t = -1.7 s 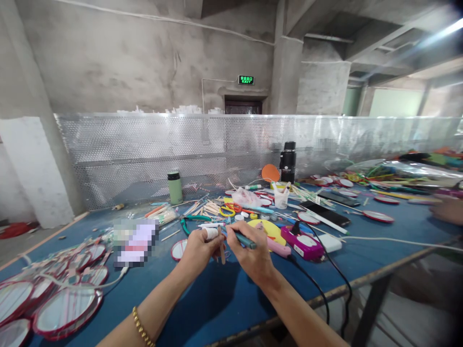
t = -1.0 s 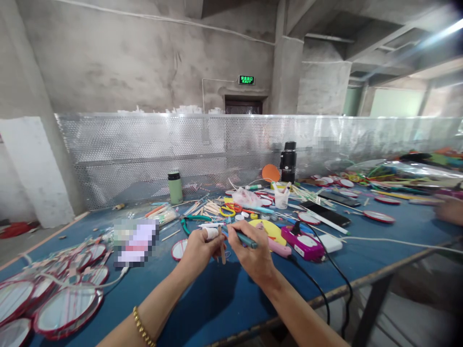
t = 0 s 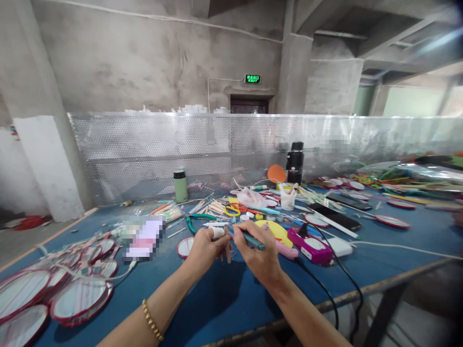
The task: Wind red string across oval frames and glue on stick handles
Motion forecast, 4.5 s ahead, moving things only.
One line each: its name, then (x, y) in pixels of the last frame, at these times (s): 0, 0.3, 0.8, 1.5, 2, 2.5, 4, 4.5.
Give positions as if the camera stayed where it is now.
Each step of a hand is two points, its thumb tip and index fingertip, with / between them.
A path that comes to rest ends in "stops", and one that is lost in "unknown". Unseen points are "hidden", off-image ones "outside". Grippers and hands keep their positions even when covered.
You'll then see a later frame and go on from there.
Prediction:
teal craft knife: (248, 237) (249, 237) (256, 233) (270, 277) (264, 278) stops
flat wooden stick: (227, 246) (227, 244) (229, 245) (233, 291) (229, 288) stops
left hand: (236, 235)/(229, 250) (235, 233)/(230, 245) (241, 236)/(234, 247) (239, 275)/(236, 295) (236, 276)/(235, 300) (237, 275)/(234, 301) (237, 274)/(237, 295) (237, 273)/(237, 296)
right hand: (236, 229)/(234, 236) (238, 227)/(234, 234) (242, 222)/(236, 224) (249, 263)/(244, 270) (246, 265)/(242, 274) (243, 268)/(241, 278) (244, 267)/(239, 274) (245, 267)/(241, 277)

